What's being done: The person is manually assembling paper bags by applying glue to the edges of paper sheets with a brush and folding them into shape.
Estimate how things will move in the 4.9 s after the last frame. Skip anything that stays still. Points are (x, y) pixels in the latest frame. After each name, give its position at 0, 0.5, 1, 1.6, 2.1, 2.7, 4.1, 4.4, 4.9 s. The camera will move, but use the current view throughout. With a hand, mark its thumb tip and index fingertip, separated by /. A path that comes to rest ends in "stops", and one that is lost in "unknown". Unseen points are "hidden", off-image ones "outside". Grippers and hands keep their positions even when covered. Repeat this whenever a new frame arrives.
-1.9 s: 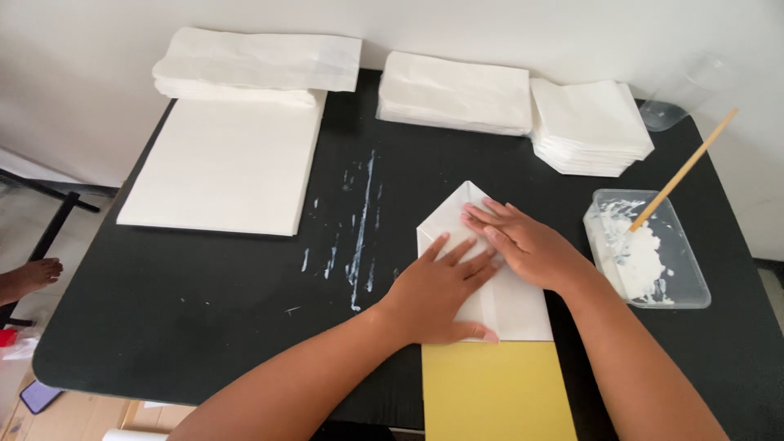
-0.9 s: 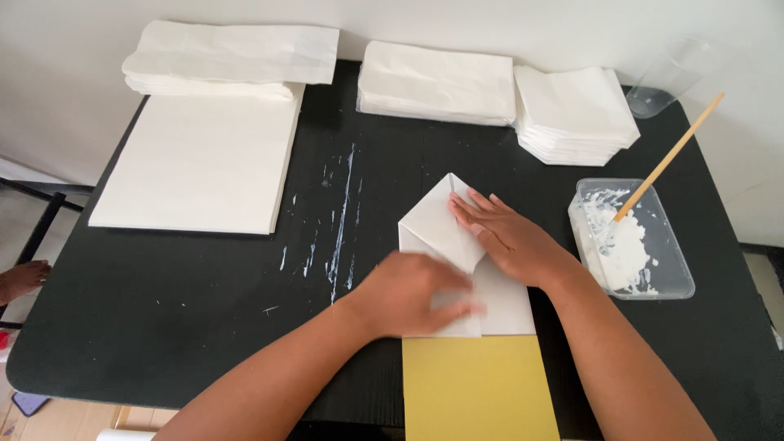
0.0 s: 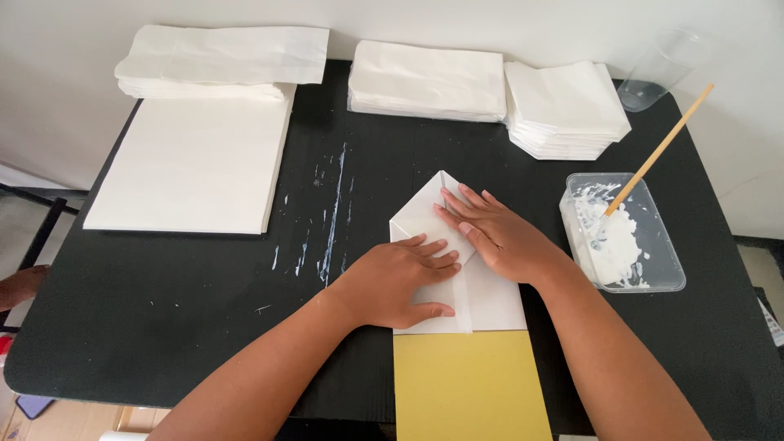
left hand: (457, 313)/(460, 269) (454, 319)/(459, 270) (459, 319)/(460, 268) (444, 287)/(455, 268) (434, 267)/(442, 241) (441, 260)/(446, 244) (430, 232)/(435, 213) (430, 231)/(434, 219) (425, 249)/(429, 243)
right hand: (463, 224)/(435, 210) (478, 221)/(479, 189) (441, 211)/(422, 193) (465, 273)/(456, 248) (463, 270)/(455, 266) (467, 250)/(461, 252) (459, 219)/(455, 215) (460, 219)/(456, 209) (462, 240)/(458, 222)

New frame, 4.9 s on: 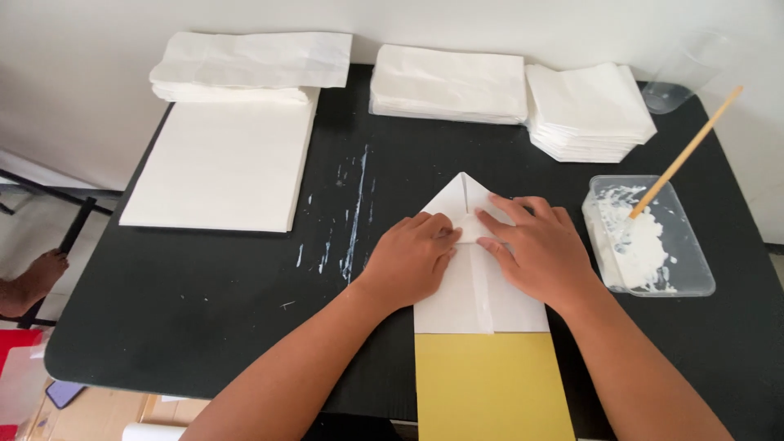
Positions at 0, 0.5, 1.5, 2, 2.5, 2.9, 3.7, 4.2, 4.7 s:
left hand: (448, 250)/(450, 244) (446, 258)/(455, 240) (461, 277)/(471, 241) (455, 259)/(461, 231) (468, 250)/(478, 236) (459, 218)/(447, 190) (474, 204)/(464, 185) (474, 207)/(477, 189) (481, 190)/(486, 187)
right hand: (484, 241)/(480, 223) (489, 260)/(478, 236) (490, 252)/(475, 224) (493, 251)/(483, 236) (483, 230)/(483, 217) (484, 233)/(492, 197) (492, 243)/(509, 201) (489, 240)/(468, 217) (488, 241)/(470, 220)

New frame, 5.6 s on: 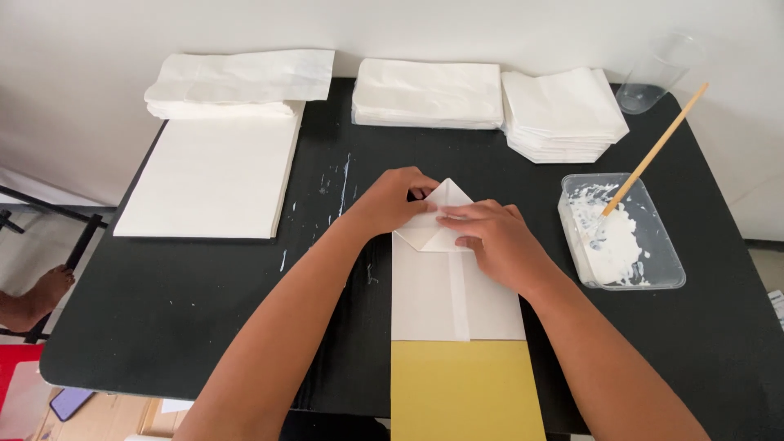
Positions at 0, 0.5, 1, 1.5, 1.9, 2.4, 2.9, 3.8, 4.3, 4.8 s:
left hand: (433, 209)/(440, 190) (435, 205)/(443, 193) (452, 204)/(460, 202) (448, 218)/(459, 214) (452, 244)/(459, 222) (443, 252)/(458, 237) (420, 214)/(425, 201) (422, 208)/(433, 209) (425, 205)/(435, 201) (431, 202)/(440, 195)
right hand: (458, 239)/(441, 226) (459, 238)/(440, 228) (458, 240)/(446, 231) (464, 240)/(467, 213) (462, 240)/(463, 211) (459, 237)/(449, 220) (453, 237)/(450, 216) (459, 237)/(460, 198) (463, 243)/(439, 235) (447, 239)/(435, 233)

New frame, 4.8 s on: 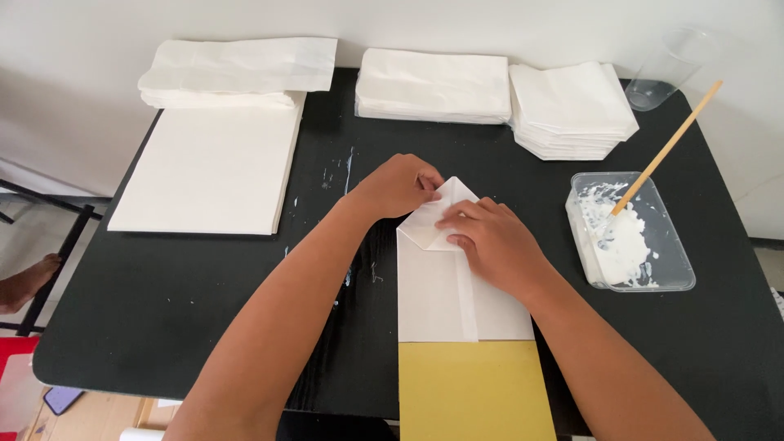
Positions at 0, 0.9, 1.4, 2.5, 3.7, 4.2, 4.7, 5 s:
left hand: (436, 198)/(446, 191) (429, 199)/(444, 193) (431, 205)/(442, 191) (449, 209)/(456, 197) (443, 238)/(457, 225) (448, 245)/(457, 225) stops
right hand: (453, 236)/(440, 230) (452, 236)/(431, 222) (453, 233)/(471, 209) (454, 231)/(455, 222) (456, 231)/(458, 204) (463, 231)/(454, 208) (466, 225)/(472, 205) (461, 226)/(455, 207)

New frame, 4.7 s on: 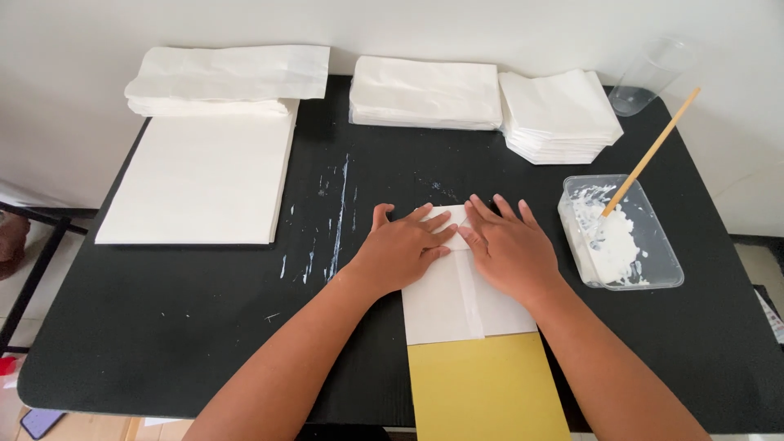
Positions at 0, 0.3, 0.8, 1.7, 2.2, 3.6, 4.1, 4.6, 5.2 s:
long wooden glue brush: (648, 157) (648, 157) (648, 157) (706, 157) (755, 140) (747, 147) (738, 150) (740, 165) (706, 153)
right hand: (464, 230)/(468, 210) (460, 231)/(452, 212) (676, 165)/(641, 173) (688, 163)/(684, 145) (689, 158)/(696, 161) (691, 160)/(676, 147) (683, 160)/(672, 154) (709, 168)/(701, 155) (652, 162)/(653, 164)

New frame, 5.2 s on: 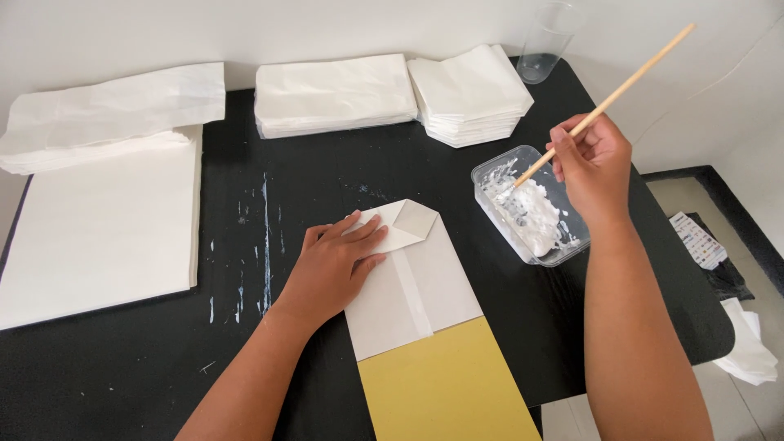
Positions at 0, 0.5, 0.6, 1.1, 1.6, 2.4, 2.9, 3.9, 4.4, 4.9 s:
white paper bag: (409, 277) (410, 277) (410, 276) (408, 276) (410, 278) (390, 270) stops
long wooden glue brush: (597, 113) (633, 105) (632, 105) (612, 110) (643, 118) (578, 132) (541, 145) (480, 177) (479, 177) (474, 182)
left hand: (384, 256)/(387, 231) (380, 256)/(386, 231) (380, 257)/(386, 231) (379, 257)/(385, 232) (377, 256)/(386, 232) (380, 247)/(377, 225) (384, 253)/(381, 231) (436, 315)/(410, 264) (429, 309)/(404, 257) (432, 318)/(407, 268)
right hand: (556, 128)/(558, 130) (580, 117)/(592, 131) (583, 118)/(588, 127) (560, 129)/(558, 130) (622, 112)/(617, 106) (586, 115)/(578, 106) (547, 133)/(541, 119) (448, 190)/(443, 183) (440, 193)/(436, 187) (431, 202)/(425, 198)

